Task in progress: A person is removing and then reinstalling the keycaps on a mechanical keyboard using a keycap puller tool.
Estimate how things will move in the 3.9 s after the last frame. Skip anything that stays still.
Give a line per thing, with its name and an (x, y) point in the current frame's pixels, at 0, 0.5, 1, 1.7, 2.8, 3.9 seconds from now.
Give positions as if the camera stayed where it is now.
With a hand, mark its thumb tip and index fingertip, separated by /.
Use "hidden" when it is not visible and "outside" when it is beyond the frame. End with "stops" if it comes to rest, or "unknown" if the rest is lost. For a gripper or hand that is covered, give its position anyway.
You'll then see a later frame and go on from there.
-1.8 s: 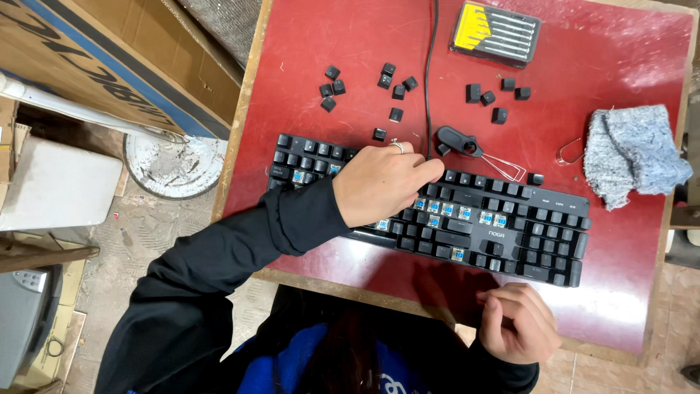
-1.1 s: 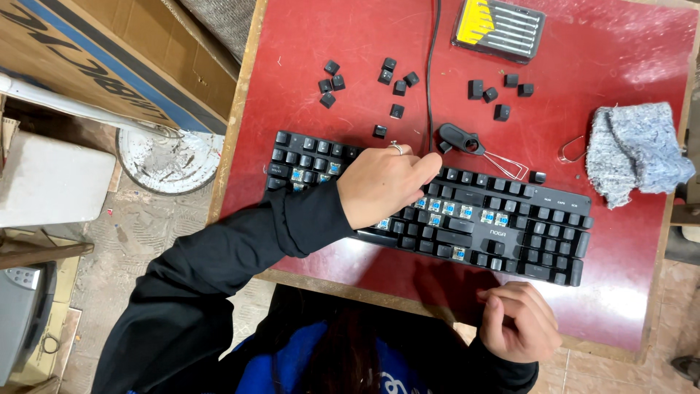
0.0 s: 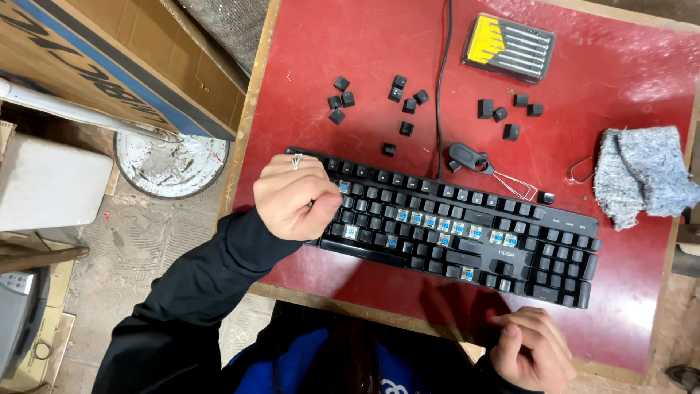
left hand: (339, 193)/(334, 197) (355, 212)/(343, 210) (357, 211)/(345, 208) (391, 84)/(409, 96) (377, 90)/(383, 83) (306, 216)/(300, 213)

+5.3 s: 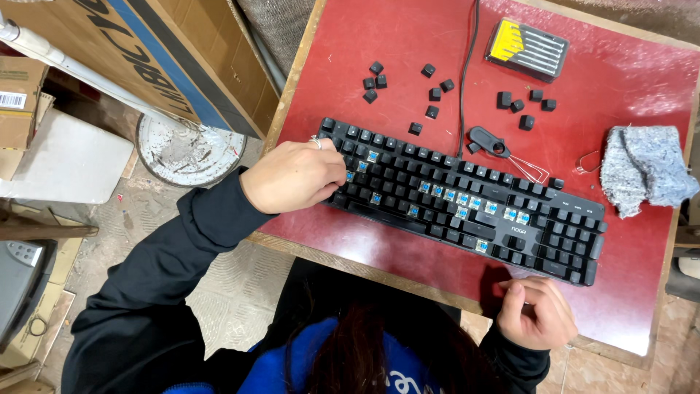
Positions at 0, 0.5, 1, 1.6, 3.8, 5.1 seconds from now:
black keycap puller with wire loops: (502, 150) (502, 150) (502, 150) (502, 150) (502, 150) (516, 157)
left hand: (335, 178)/(329, 183) (332, 183)/(337, 181) (328, 189)/(335, 177) (334, 184)/(336, 176) (333, 181)/(333, 169) (486, 142)/(497, 148)

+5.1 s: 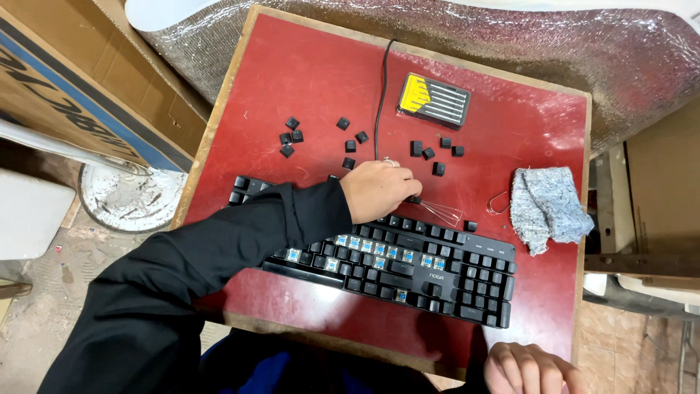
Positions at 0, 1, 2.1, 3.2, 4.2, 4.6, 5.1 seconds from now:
black keycap puller with wire loops: (422, 204) (426, 173) (408, 156) stops
black keycap: (361, 137) (361, 137) (361, 137) (275, 213) stops
left hand: (398, 189)/(409, 194) (403, 160)/(411, 152) (211, 85)/(225, 79) (221, 90)/(235, 86) (249, 236)/(253, 228) (247, 236)/(245, 235) (251, 240)/(252, 237)
right hand: (568, 386)/outside outside (380, 140)/(380, 131) (281, 224)/(274, 203) stops

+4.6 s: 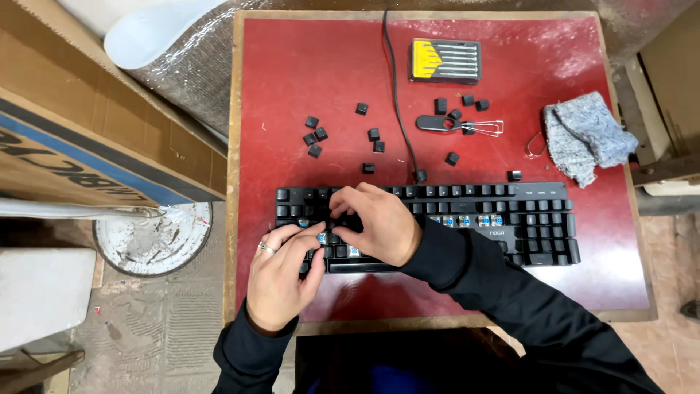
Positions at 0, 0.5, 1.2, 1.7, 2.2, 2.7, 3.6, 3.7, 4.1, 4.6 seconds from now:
black keycap: (310, 139) (310, 139) (310, 139) (310, 139) (310, 139) (310, 139) (306, 144) (305, 144) (324, 238) (324, 239)
left hand: (320, 248)/(318, 247) (324, 251)/(324, 248) (318, 248)/(321, 251) (319, 247)/(320, 249) (298, 239)/(293, 231) (284, 157)/(295, 155) (304, 152)/(312, 139) (306, 153)/(310, 140) (325, 240)/(331, 234) (323, 246)/(329, 237)
right hand: (337, 229)/(332, 208) (339, 228)/(333, 204) (337, 229)/(331, 205) (337, 229)/(337, 214) (450, 248)/(448, 249) (468, 268)/(470, 270) stops

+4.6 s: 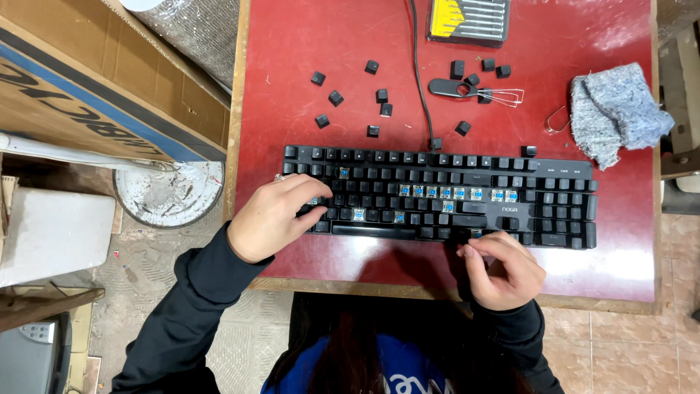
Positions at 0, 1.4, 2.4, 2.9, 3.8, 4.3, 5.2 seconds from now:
black keycap: (317, 78) (317, 78) (317, 78) (319, 88) (348, 129) (356, 152) (363, 147)
left hand: (323, 206)/(330, 197) (319, 193)/(322, 197) (315, 91)/(326, 77) (316, 94)/(325, 73) (344, 136)/(351, 121) (351, 157)/(359, 145) (360, 153)/(364, 143)

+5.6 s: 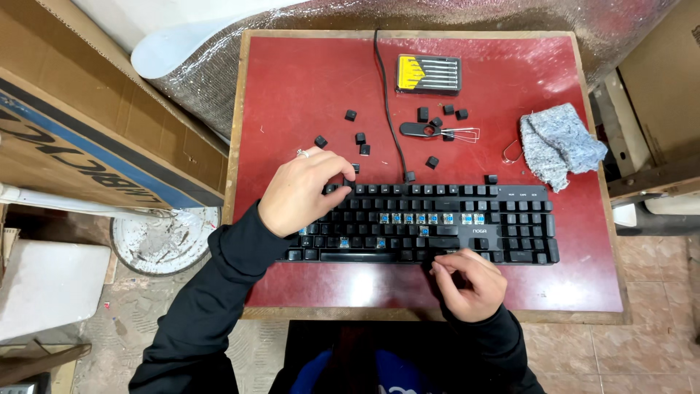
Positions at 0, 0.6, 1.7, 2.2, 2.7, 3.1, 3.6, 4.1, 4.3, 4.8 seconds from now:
black keycap: (347, 183) (350, 233) (346, 242) stops
left hand: (345, 188)/(347, 181) (346, 237)/(348, 232) (342, 255)/(345, 253) (343, 254)/(346, 249) (345, 246)/(346, 242) (345, 242)/(344, 243) (346, 247)/(347, 245) (345, 244)/(343, 240) (347, 245)/(342, 242) (345, 250)/(342, 240)

